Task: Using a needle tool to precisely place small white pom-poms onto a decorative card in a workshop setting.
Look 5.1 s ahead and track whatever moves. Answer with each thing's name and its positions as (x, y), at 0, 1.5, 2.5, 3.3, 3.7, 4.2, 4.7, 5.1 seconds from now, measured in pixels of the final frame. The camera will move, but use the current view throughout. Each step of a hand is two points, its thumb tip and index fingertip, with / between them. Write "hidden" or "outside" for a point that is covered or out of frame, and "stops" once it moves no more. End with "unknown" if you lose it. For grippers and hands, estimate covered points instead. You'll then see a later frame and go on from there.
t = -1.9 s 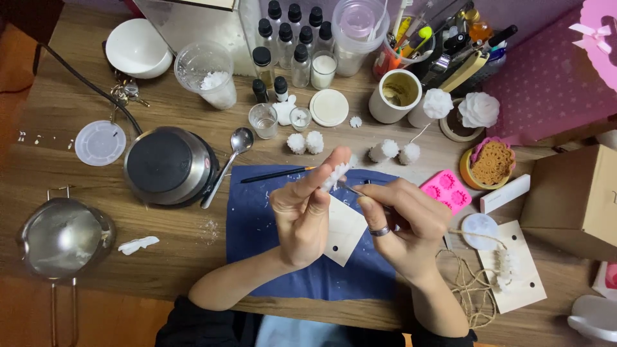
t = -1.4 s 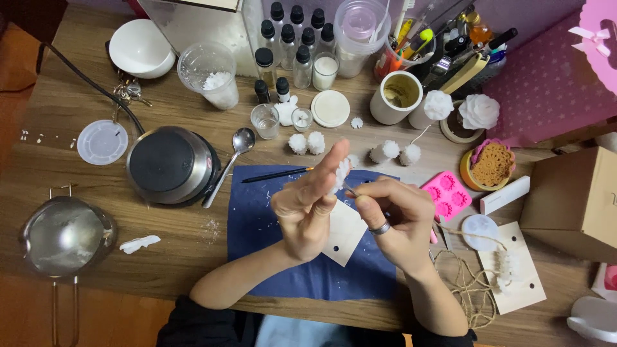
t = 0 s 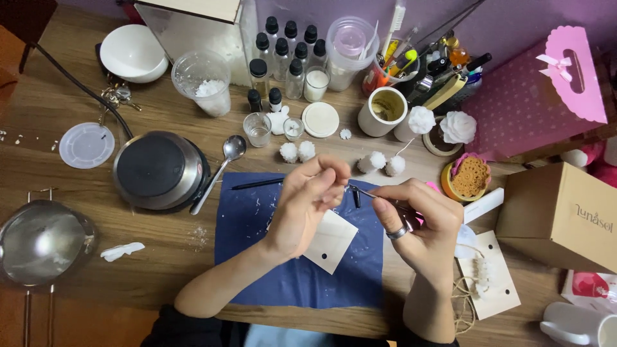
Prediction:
thin metal needle tool: (378, 199) (354, 199) (410, 157) (403, 156) (402, 157) (399, 157) stops
small white wax flower: hidden (368, 198) (400, 162) (397, 164) (397, 165) stops
left hand: (331, 172)/(349, 174) (313, 148)/(375, 143) (315, 155)/(331, 165) (315, 152)/(331, 163) stops
right hand: (372, 195)/(371, 197) (336, 211)/(349, 184) (398, 171)/(403, 154) (396, 175)/(400, 155) stops

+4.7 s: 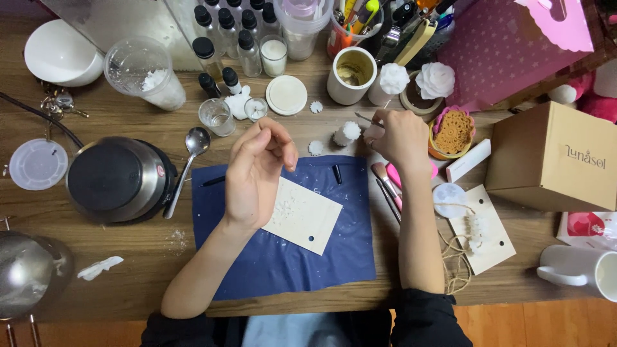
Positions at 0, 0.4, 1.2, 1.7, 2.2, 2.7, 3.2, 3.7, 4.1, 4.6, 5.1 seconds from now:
thin metal needle tool: (374, 122) (374, 123) (406, 117) (405, 123) (409, 110) (359, 160) (387, 179) (407, 168) (448, 196) (340, 178) (337, 179)
small white wax flower: (316, 147) (316, 147) (316, 147) (316, 147) (305, 146) (294, 145) (298, 161) (294, 157) (282, 135) (255, 149) (251, 157)
left hand: (267, 131)/(288, 140) (266, 131)/(288, 138) (276, 128)/(299, 134) (319, 155)/(322, 136) (315, 153)/(319, 139) (310, 147)/(321, 138) (305, 171)/(323, 142) (299, 163)/(320, 150) (263, 127)/(299, 105) (242, 132)/(249, 146) (235, 127)/(266, 119)
right hand: (377, 143)/(378, 123) (378, 143)/(377, 123) (383, 123)/(394, 100) (398, 135)/(402, 119) (400, 118)/(408, 108) (353, 165)/(352, 154) (369, 173)/(372, 173) (395, 163)/(401, 155) (462, 225)/(438, 197) (381, 200)/(364, 162) (360, 178)/(350, 178)

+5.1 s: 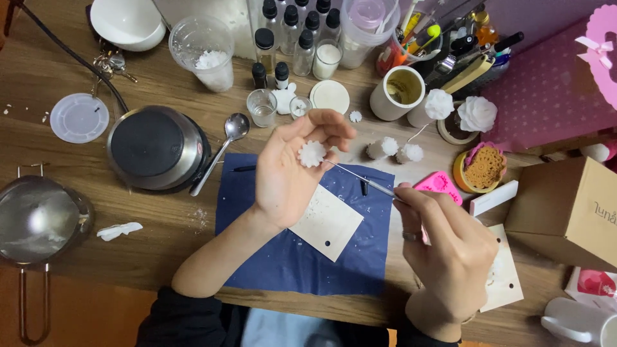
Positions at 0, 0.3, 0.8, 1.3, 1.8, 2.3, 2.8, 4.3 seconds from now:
thin metal needle tool: (388, 192) (378, 199) (375, 201) (373, 204) (371, 213) (357, 216) (353, 218) (355, 237)
small white wax flower: (311, 154) (309, 159) (310, 168) (311, 172) (316, 183) (305, 190) hidden hidden
left hand: (305, 122)/(336, 120) (304, 125)/(334, 112) (308, 132)/(341, 125) (311, 142)/(350, 141) (326, 158)/(370, 155) (272, 188)/(361, 173) (282, 240)/(369, 178) (314, 189)/(401, 145)
right hand: (412, 195)/(402, 193) (390, 201)/(389, 191) (385, 198)/(384, 194) (394, 201)/(382, 201) (409, 221)/(380, 210) (381, 220)/(365, 211) (370, 230)/(354, 216) (360, 238)/(366, 230)

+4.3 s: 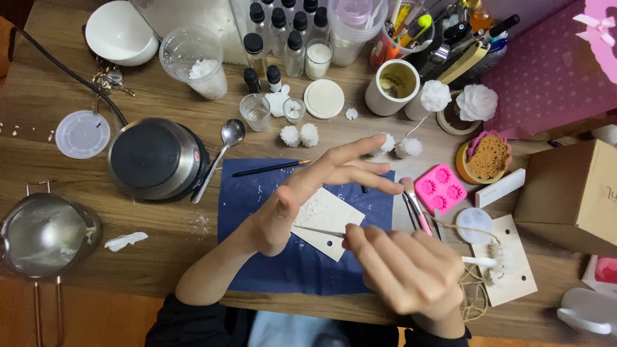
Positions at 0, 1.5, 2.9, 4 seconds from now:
thin metal needle tool: (343, 235) (343, 223) (346, 226) (339, 229)
small white wax flower: hidden hidden (297, 233) (290, 221)
left hand: (280, 191)/(381, 140) (270, 244)/(371, 156) (241, 249)/(373, 166) (267, 167)/(367, 153)
right hand: (347, 236)/(355, 228) (346, 221)/(356, 224) (345, 222)/(357, 225) (342, 228)/(344, 221)

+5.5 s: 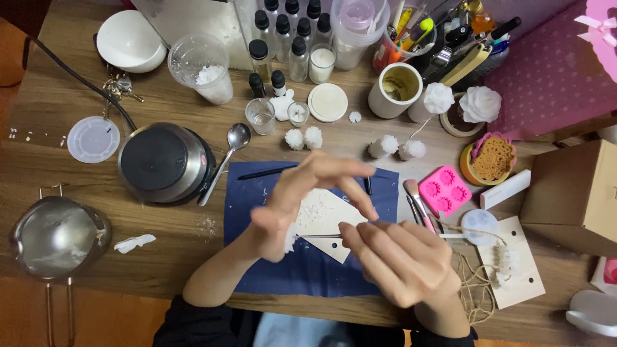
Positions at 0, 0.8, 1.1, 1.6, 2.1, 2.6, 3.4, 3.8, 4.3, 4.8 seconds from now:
thin metal needle tool: (343, 236) (342, 220) (332, 226) (329, 232) (336, 235) (332, 210) (334, 218) (336, 211) (333, 221) (338, 222)
small white wax flower: (290, 239) (290, 224) (278, 223) (279, 223) (296, 239) (285, 207) (290, 211) (293, 213) (291, 208) (290, 207)
left hand: (250, 220)/(371, 179) (236, 252)/(336, 198) (205, 174)/(307, 141) (266, 132)/(327, 158) (290, 258)/(361, 214) (245, 122)/(319, 134) (300, 267)/(380, 199) (257, 203)/(320, 154) (256, 159)/(348, 134) (286, 278)/(375, 195)
right hand: (347, 234)/(351, 231) (358, 221)/(343, 217) (335, 226)/(333, 213) (340, 235)/(332, 221) (363, 245)/(345, 237) (337, 209)/(337, 206) (353, 220)/(347, 225) (349, 208)/(338, 211) (337, 221)/(336, 211) (368, 232)/(344, 228)

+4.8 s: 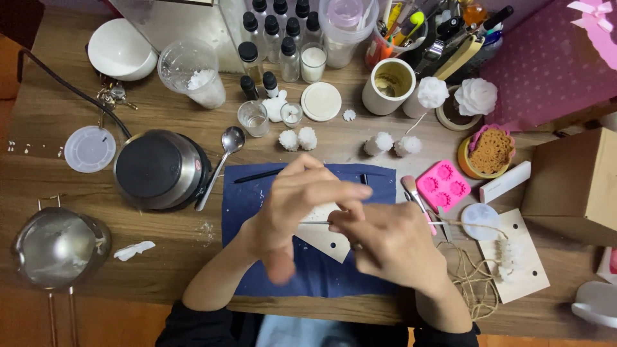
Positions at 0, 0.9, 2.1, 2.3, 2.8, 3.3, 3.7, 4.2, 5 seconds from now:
thin metal needle tool: (333, 223) (324, 220) (329, 213) (338, 199) (327, 220) (332, 226) (321, 219) (326, 211) (326, 208)
small white wax flower: (277, 212) (275, 210) hidden hidden (283, 208) (299, 229) (289, 217) (279, 207) (279, 203)
left hand: (272, 283)/(363, 195) (230, 174)/(329, 136) (310, 249)/(363, 189) (195, 173)/(288, 125) (252, 126)/(326, 117) (277, 238)/(340, 160) (310, 313)/(378, 229) (247, 123)/(327, 115) (292, 291)/(369, 202)
right hand: (362, 231)/(339, 229) (325, 217)/(327, 209) (343, 212)/(356, 225) (341, 198)/(337, 205) (329, 222)/(329, 211) (352, 223)/(341, 227) (350, 222)/(364, 228) (327, 210)/(329, 200) (362, 223)/(361, 220)

